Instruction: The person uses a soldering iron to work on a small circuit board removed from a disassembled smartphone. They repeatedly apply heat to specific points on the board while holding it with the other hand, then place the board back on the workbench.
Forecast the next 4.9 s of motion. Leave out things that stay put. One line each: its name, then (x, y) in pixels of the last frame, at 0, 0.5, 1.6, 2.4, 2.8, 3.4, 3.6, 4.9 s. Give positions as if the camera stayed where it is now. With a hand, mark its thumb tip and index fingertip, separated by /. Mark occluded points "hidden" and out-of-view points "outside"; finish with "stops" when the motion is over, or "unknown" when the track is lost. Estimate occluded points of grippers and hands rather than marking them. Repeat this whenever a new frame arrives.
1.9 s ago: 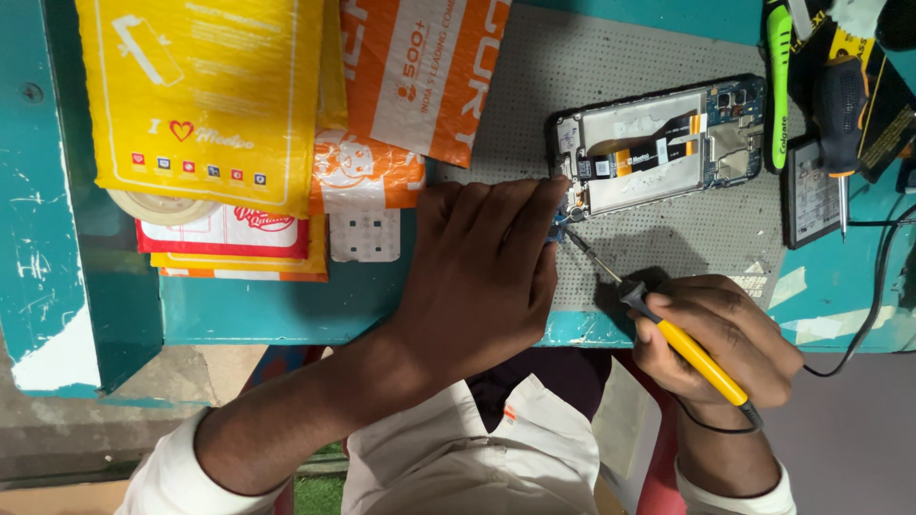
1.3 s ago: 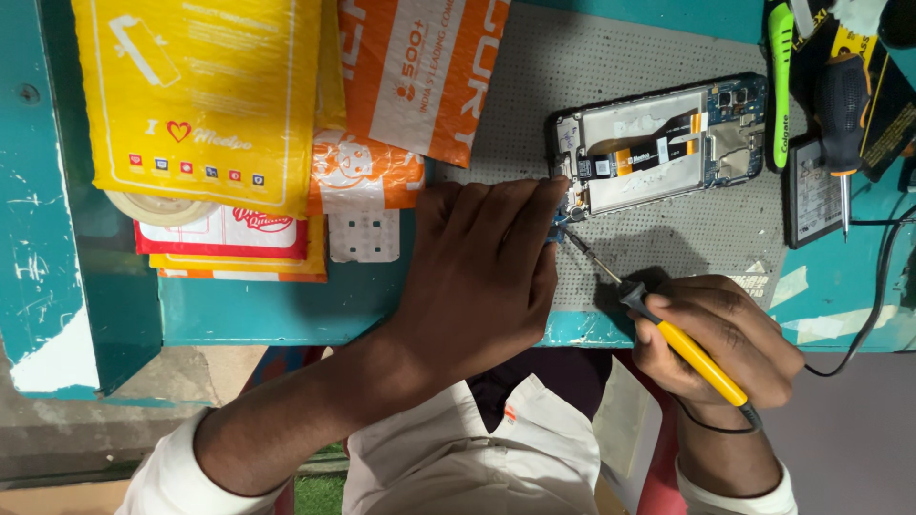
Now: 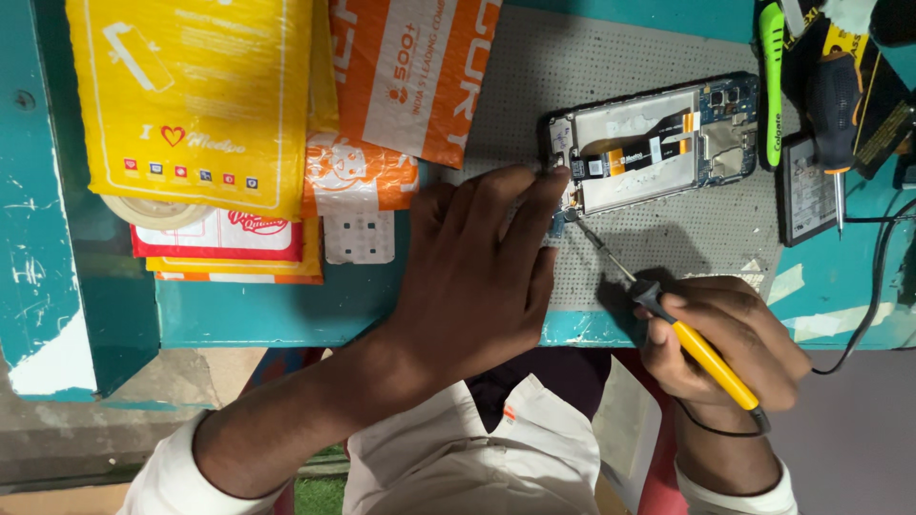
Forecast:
yellow-handled soldering iron: (676, 325) (690, 322) (687, 324) (676, 338) (676, 338) (662, 346) (652, 347) (628, 351)
small blue circuit board: (558, 222) (572, 216) (572, 228) (573, 225) (583, 226) (598, 233) (590, 229) (585, 231)
left hand: (548, 256)/(557, 178) (548, 238)/(564, 212) (557, 223)/(557, 208) (544, 253)/(539, 223) (535, 249)/(565, 214) (557, 246)/(588, 228) (552, 236)/(577, 218) (551, 233)/(564, 212)
right hand: (657, 306)/(679, 294) (672, 308)/(694, 296) (665, 308)/(687, 295) (654, 315)/(675, 301) (656, 317)/(677, 303) (649, 319)/(666, 316) (637, 316)/(659, 319) (615, 316)/(631, 318)

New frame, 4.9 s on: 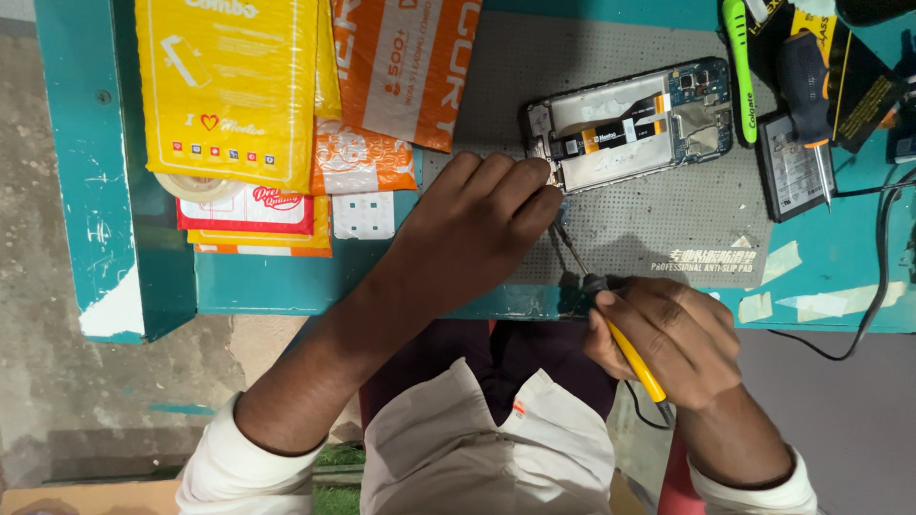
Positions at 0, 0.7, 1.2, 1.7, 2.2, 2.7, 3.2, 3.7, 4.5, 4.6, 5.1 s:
yellow-handled soldering iron: (611, 326) (611, 326) (611, 326) (611, 327) (612, 328) (613, 330) (612, 331) (632, 329) (644, 328) stops
small blue circuit board: (560, 212) (563, 211) (563, 211) (565, 213) hidden hidden hidden (551, 208) (543, 208) (537, 209) (535, 197)
left hand: (530, 217)/(538, 195) (530, 215)/(545, 189) (528, 215)/(541, 186) (530, 218)/(544, 192) (538, 225)/(543, 198) (540, 209)/(545, 186) (545, 211)/(551, 188) (535, 232)/(530, 198) (517, 212)/(529, 187) (504, 215)/(535, 185) (538, 231)/(538, 158)

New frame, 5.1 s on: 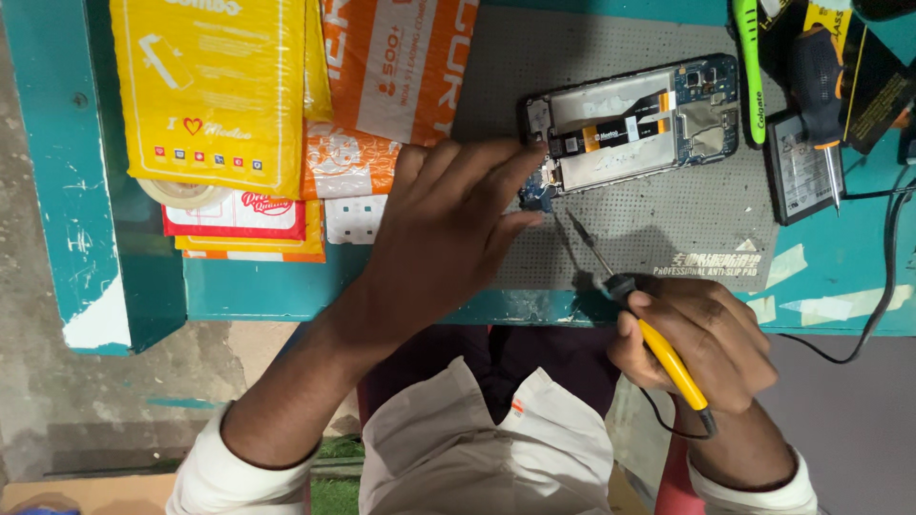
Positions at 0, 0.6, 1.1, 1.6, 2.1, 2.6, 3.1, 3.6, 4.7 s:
yellow-handled soldering iron: (643, 325) (639, 323) (624, 319) (619, 319) stops
left hand: (539, 226)/(539, 151) (538, 237)/(525, 157) (533, 232)/(534, 161) (534, 239)/(536, 163) (530, 241)/(538, 167) (531, 238)/(541, 168) (531, 237)/(539, 166) (531, 239)/(535, 170) (532, 240)/(532, 170)
right hand: (627, 297)/(646, 296) (626, 296)/(643, 293) (608, 298)/(628, 292) (604, 296)/(622, 290) (600, 293)/(617, 290) stops

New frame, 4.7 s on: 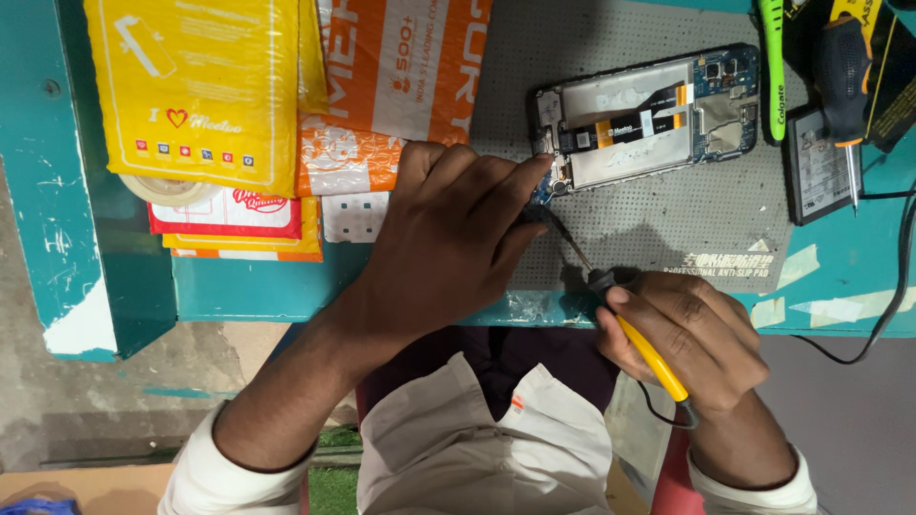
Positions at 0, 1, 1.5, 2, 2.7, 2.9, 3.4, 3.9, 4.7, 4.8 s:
left hand: (541, 237)/(545, 164) (542, 237)/(545, 164) (542, 237)/(544, 168) (542, 237)/(544, 168) (542, 235)/(544, 166) (542, 235)/(545, 166) (536, 239)/(542, 171) (548, 238)/(555, 165) (552, 221)/(561, 147) (550, 221)/(560, 150)

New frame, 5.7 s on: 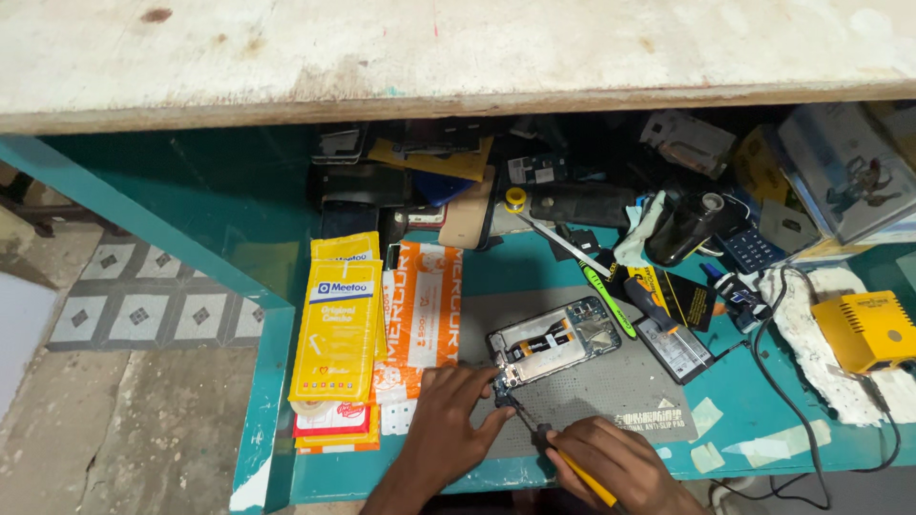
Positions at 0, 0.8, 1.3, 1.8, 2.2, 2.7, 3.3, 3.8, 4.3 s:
yellow-handled soldering iron: (568, 461) (576, 454) (585, 448) (575, 454) stops
left hand: (510, 414)/(497, 371) (503, 408)/(490, 358) (499, 411)/(485, 365) (495, 404)/(484, 367) stops
right hand: (553, 456)/(558, 436) (557, 436)/(567, 433) (569, 432)/(579, 429) (559, 437)/(568, 434) stops

